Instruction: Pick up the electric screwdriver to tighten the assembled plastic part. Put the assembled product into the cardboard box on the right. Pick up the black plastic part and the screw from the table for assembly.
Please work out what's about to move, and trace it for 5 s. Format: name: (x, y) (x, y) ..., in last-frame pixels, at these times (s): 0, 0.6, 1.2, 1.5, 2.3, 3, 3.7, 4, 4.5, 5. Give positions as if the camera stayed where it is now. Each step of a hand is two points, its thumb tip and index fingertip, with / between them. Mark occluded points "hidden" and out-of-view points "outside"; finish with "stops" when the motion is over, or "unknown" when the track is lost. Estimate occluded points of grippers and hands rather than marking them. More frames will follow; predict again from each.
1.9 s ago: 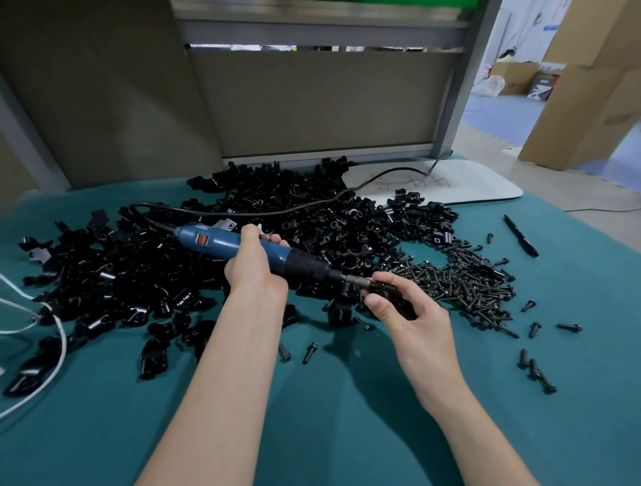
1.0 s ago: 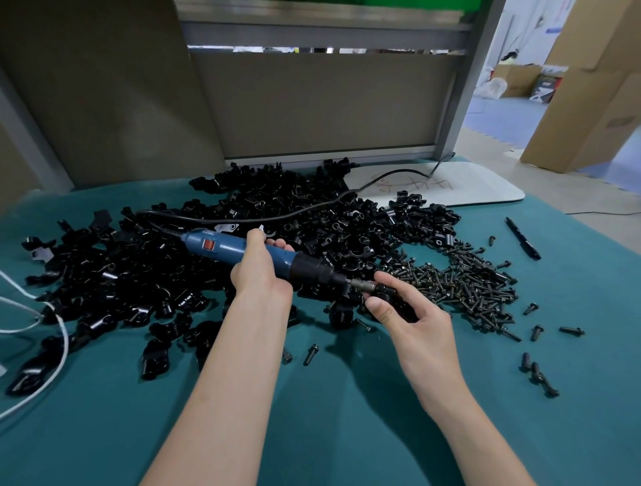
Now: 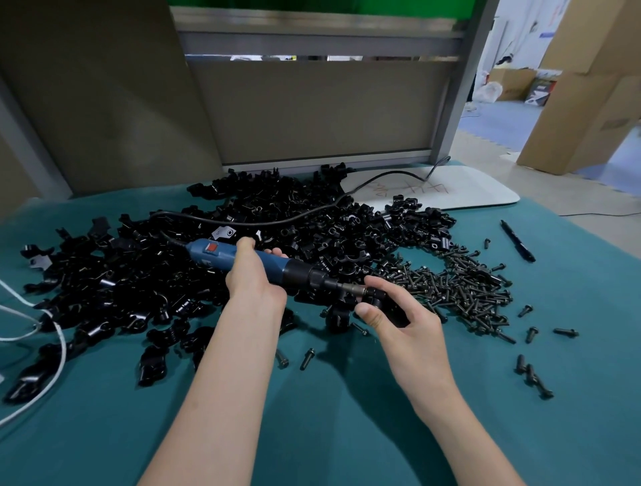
blue electric screwdriver: (268, 267) (252, 271) (247, 275) stops
assembled black plastic clamp: (385, 306) (386, 314) (388, 363) (591, 441) hidden hidden hidden hidden hidden hidden
left hand: (262, 238)/(262, 248) (246, 236)/(226, 228) (404, 364)/(394, 351) (606, 436)/(606, 426) (316, 360)/(308, 327) (259, 329)/(247, 298) (249, 322)/(228, 295) (237, 314)/(218, 295) (178, 294)/(160, 280) (105, 311)/(85, 301)
right hand: (358, 305)/(363, 280) (401, 295)/(384, 280) (414, 346)/(385, 325) (618, 407)/(600, 387) (435, 373)/(432, 335) (328, 270)/(341, 249) (391, 259)/(381, 254) (398, 263)/(391, 252) (368, 292)/(378, 271) (368, 289)/(368, 268)

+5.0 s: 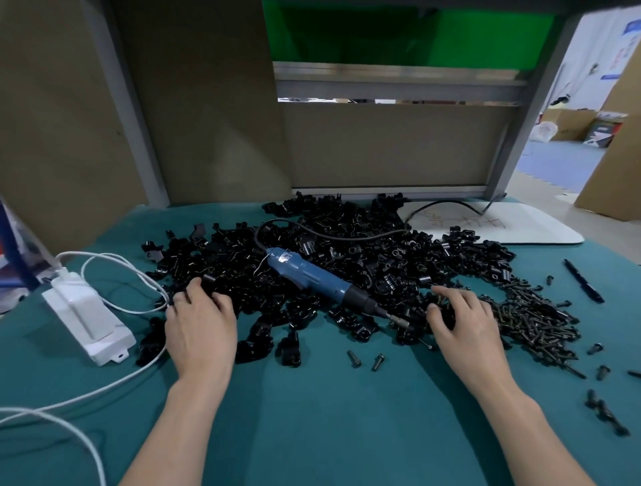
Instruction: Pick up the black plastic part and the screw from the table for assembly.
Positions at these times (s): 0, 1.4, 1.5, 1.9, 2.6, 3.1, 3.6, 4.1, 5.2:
black plastic clamp half: hidden hidden hidden hidden hidden (348, 327) (368, 326) (369, 327) (365, 331)
left hand: (213, 298)/(197, 289) (226, 288)/(221, 280) (214, 284)/(211, 274) (173, 281)/(166, 270) (202, 280)/(193, 274) (339, 338)/(337, 312) (224, 328)/(199, 297) (195, 340)/(188, 334) (201, 321)/(199, 317)
right hand: (433, 307)/(432, 289) (391, 320)/(379, 307) (393, 321)/(381, 307) (393, 321)/(382, 308) (394, 319)/(384, 309) (379, 314)/(367, 291) (356, 332)/(355, 302) (355, 334)/(355, 304) (352, 337)/(346, 320)

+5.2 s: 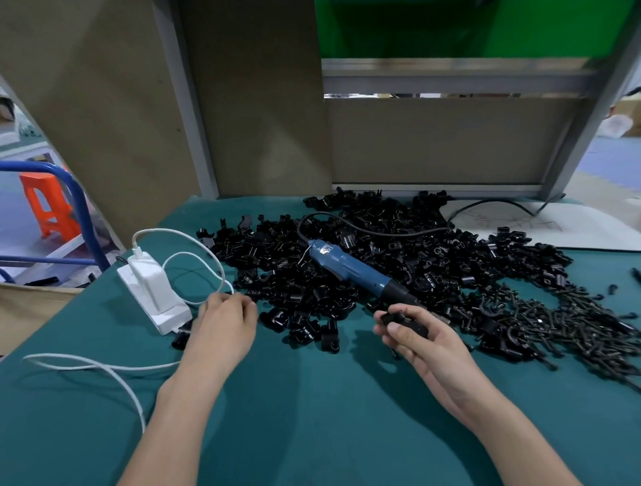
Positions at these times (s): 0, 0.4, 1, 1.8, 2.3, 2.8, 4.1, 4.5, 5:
black plastic clamp half: (405, 325) (403, 323) (391, 321) (384, 328) (389, 326) (383, 319) (401, 324) (578, 327) (523, 329)
black plastic clamp half: hidden hidden (342, 306) (357, 308) (366, 316) (372, 320) (391, 330) (572, 330) (519, 331)
left hand: (248, 303)/(246, 300) (242, 310)/(234, 301) (345, 313)/(347, 298) (347, 302)/(355, 290) (365, 326)/(364, 299) (372, 335)/(372, 309) (392, 343)/(392, 316) (460, 301)/(457, 291) (465, 304)/(467, 290)
right hand: (392, 329)/(386, 312) (393, 323)/(386, 300) (389, 326)/(385, 299) (386, 319)/(372, 318) (375, 335)/(375, 309) (381, 331)/(382, 298) (399, 314)/(386, 301) (599, 318)/(560, 309) (542, 320)/(518, 308)

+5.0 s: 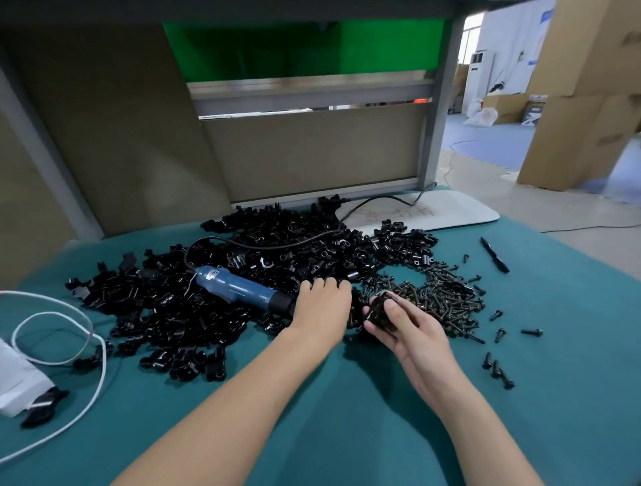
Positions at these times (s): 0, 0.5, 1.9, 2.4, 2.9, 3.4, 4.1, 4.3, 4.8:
black plastic clamp half: (382, 313) (322, 348) (319, 355) (318, 357) (317, 360) (319, 356) (355, 318) (399, 306) (397, 312)
black plastic clamp half: (379, 316) (317, 352) (313, 360) (312, 362) (311, 365) (315, 361) (351, 321) (395, 309) (393, 314)
left hand: (343, 300)/(344, 287) (289, 340)/(295, 337) (294, 338)/(296, 349) (294, 349)/(295, 347) (293, 345)/(293, 365) (295, 341)/(296, 366) (317, 336)/(316, 335) (350, 317)/(340, 310) (354, 317)/(346, 306)
right hand: (390, 302)/(378, 294) (312, 345)/(305, 334) (303, 359)/(296, 341) (301, 360)/(293, 343) (302, 368)/(293, 349) (302, 363)/(295, 342) (358, 314)/(349, 298) (406, 294)/(389, 289) (401, 297)/(387, 295)

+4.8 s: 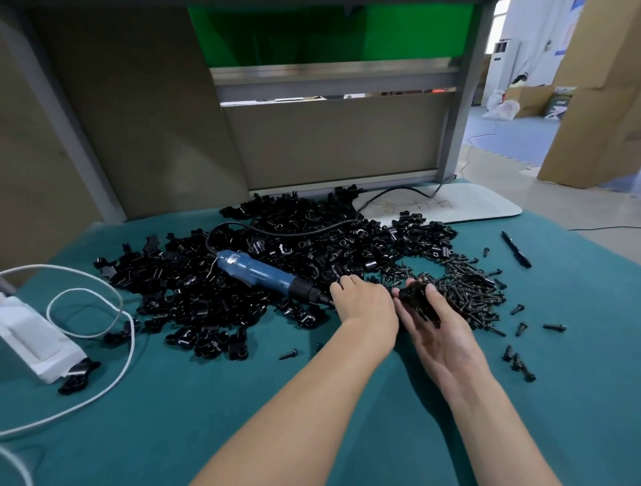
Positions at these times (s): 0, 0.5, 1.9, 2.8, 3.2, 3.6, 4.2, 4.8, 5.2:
black plastic clamp half: (418, 301) (402, 307) (353, 333) stops
black plastic clamp half: (414, 303) (398, 309) (350, 337) stops
left hand: (372, 305)/(364, 294) (356, 291)/(357, 296) (340, 338)/(336, 338) (337, 337)/(333, 353) (336, 347)/(332, 347) (338, 346)/(331, 353) (341, 350)/(333, 348) (337, 344)/(331, 352) (340, 341)/(333, 345)
right hand: (422, 286)/(407, 284) (403, 292)/(386, 291) (353, 324)/(338, 318) (349, 328)/(336, 317) stops

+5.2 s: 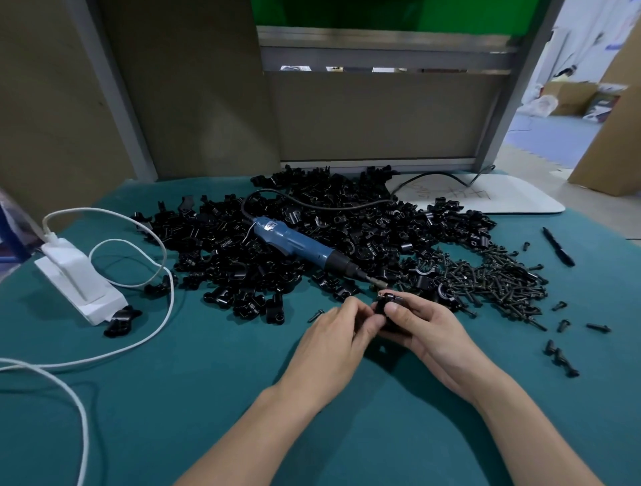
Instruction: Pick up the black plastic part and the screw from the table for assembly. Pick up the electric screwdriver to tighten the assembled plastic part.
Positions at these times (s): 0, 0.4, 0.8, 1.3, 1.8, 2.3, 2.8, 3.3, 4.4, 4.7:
black plastic clamp half: (391, 311) (403, 303) (421, 291) (422, 295) (416, 290) (418, 293) (419, 292) (421, 288) (414, 286) (415, 288)
black plastic clamp half: (388, 315) (399, 306) (418, 294) (419, 297) (412, 294) (414, 297) (415, 296) (419, 290) (411, 289) (412, 290)
left hand: (385, 315)/(374, 319) (343, 269)/(332, 259) (325, 238)/(272, 216) (335, 224)/(334, 229) (330, 228)/(322, 229) (331, 228)/(325, 235) (329, 226)/(327, 233) (334, 228)/(328, 234) (315, 225)/(309, 232) (318, 226)/(313, 233)
right hand: (389, 303)/(374, 296) (403, 292)/(390, 284) (427, 280)/(418, 273) (422, 278)/(418, 271) (413, 280)/(407, 274) (415, 281)/(410, 274) (416, 280)/(408, 273) (407, 282)/(406, 266) (394, 284)/(398, 267) (394, 285)/(399, 268)

